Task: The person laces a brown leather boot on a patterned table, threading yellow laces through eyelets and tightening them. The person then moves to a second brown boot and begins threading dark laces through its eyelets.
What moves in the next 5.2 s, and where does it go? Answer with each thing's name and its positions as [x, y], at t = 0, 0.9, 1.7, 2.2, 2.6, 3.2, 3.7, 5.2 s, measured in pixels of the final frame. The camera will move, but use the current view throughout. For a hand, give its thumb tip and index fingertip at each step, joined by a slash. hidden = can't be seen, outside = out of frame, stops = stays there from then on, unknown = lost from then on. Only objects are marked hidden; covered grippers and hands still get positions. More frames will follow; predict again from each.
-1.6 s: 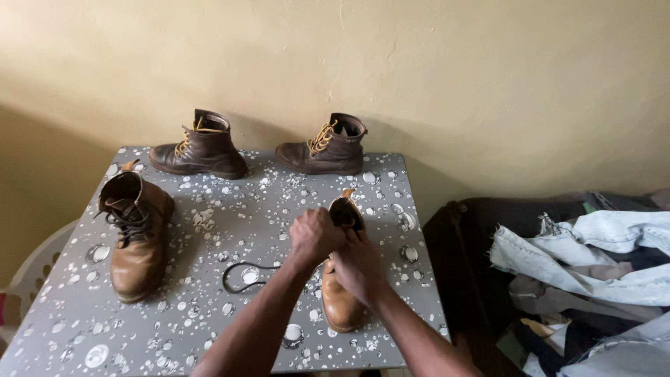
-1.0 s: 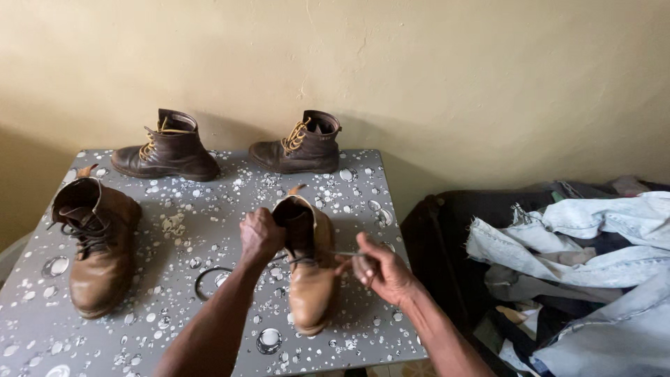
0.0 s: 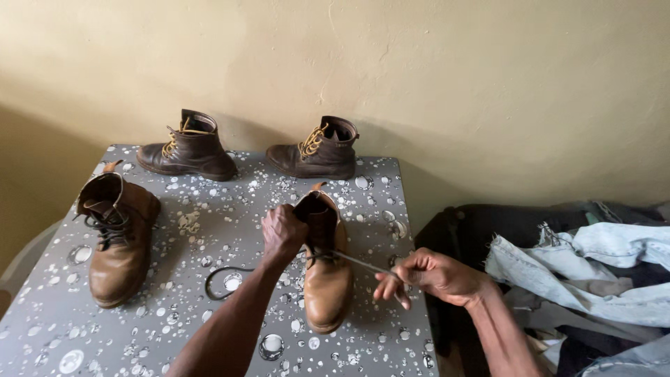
tan leather boot: [326, 262] [326, 264] [331, 264] [336, 264] [333, 264] [326, 271] [311, 260] [333, 248]
dark shoelace: [356, 262] [238, 267] [447, 265] [255, 266] [253, 266] [240, 266] [285, 240] [240, 269]
left hand: [296, 219]/[295, 219] [315, 223]/[311, 231] [313, 219]/[312, 219] [337, 268]/[340, 250] [338, 266]/[337, 251] [308, 265]/[321, 265] [261, 229]/[270, 224] [155, 248]/[155, 263]
right hand: [401, 273]/[392, 297] [331, 255]/[325, 249] [492, 252]/[494, 243] [353, 244]/[372, 220] [344, 233]/[355, 229] [349, 234]/[354, 227] [358, 230]/[353, 229] [359, 213]/[350, 198]

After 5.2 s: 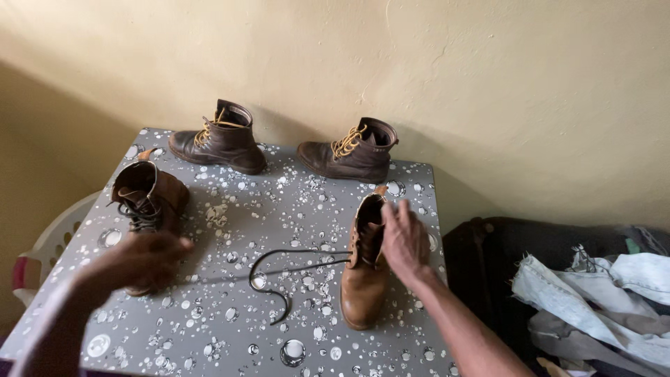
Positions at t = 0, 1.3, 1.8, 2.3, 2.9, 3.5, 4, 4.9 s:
tan leather boot: [365, 262] [338, 255] [328, 238] [329, 250] [320, 236] [321, 236] [322, 247] [322, 247]
dark shoelace: [267, 272] [384, 259] [441, 264] [547, 275] [500, 168] [497, 147] [508, 187] [389, 246]
left hand: [189, 247]/[187, 260] [314, 212]/[315, 220] [297, 211]/[298, 215] [323, 218]/[302, 181] [354, 282]/[354, 242] [342, 262]/[350, 236] [404, 222]/[416, 220] [387, 200]/[400, 215]
right hand: [396, 229]/[388, 212] [429, 260]/[440, 277] unknown

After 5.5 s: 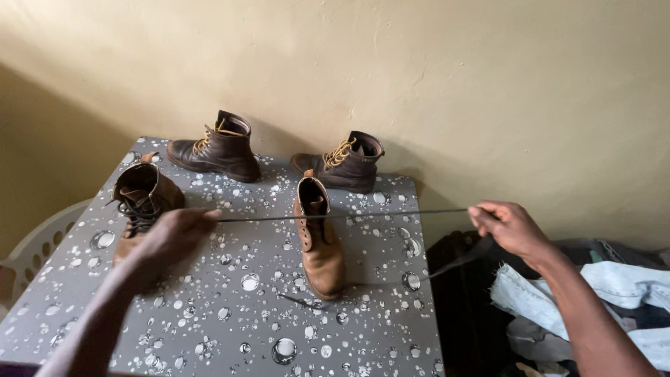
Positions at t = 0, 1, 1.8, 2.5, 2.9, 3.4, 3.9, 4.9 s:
tan leather boot: [318, 239] [318, 239] [318, 239] [318, 239] [318, 239] [318, 239] [309, 227] [310, 180]
dark shoelace: [361, 215] [308, 256] [344, 278] [365, 283] [380, 292] [367, 304] [359, 307] [354, 299]
left hand: [214, 219]/[214, 225] [46, 264]/[48, 271] [344, 250]/[343, 251] [330, 291]/[331, 276] [367, 297]/[357, 315] [344, 279]/[333, 297] [324, 257]/[319, 257] [335, 225]/[329, 227]
right hand: [470, 211]/[479, 229] [576, 244]/[588, 254] [361, 265]/[356, 265] [382, 290]/[395, 302] [400, 293]/[414, 312] [384, 327]/[386, 290] [350, 267]/[349, 265] [341, 233]/[342, 230]

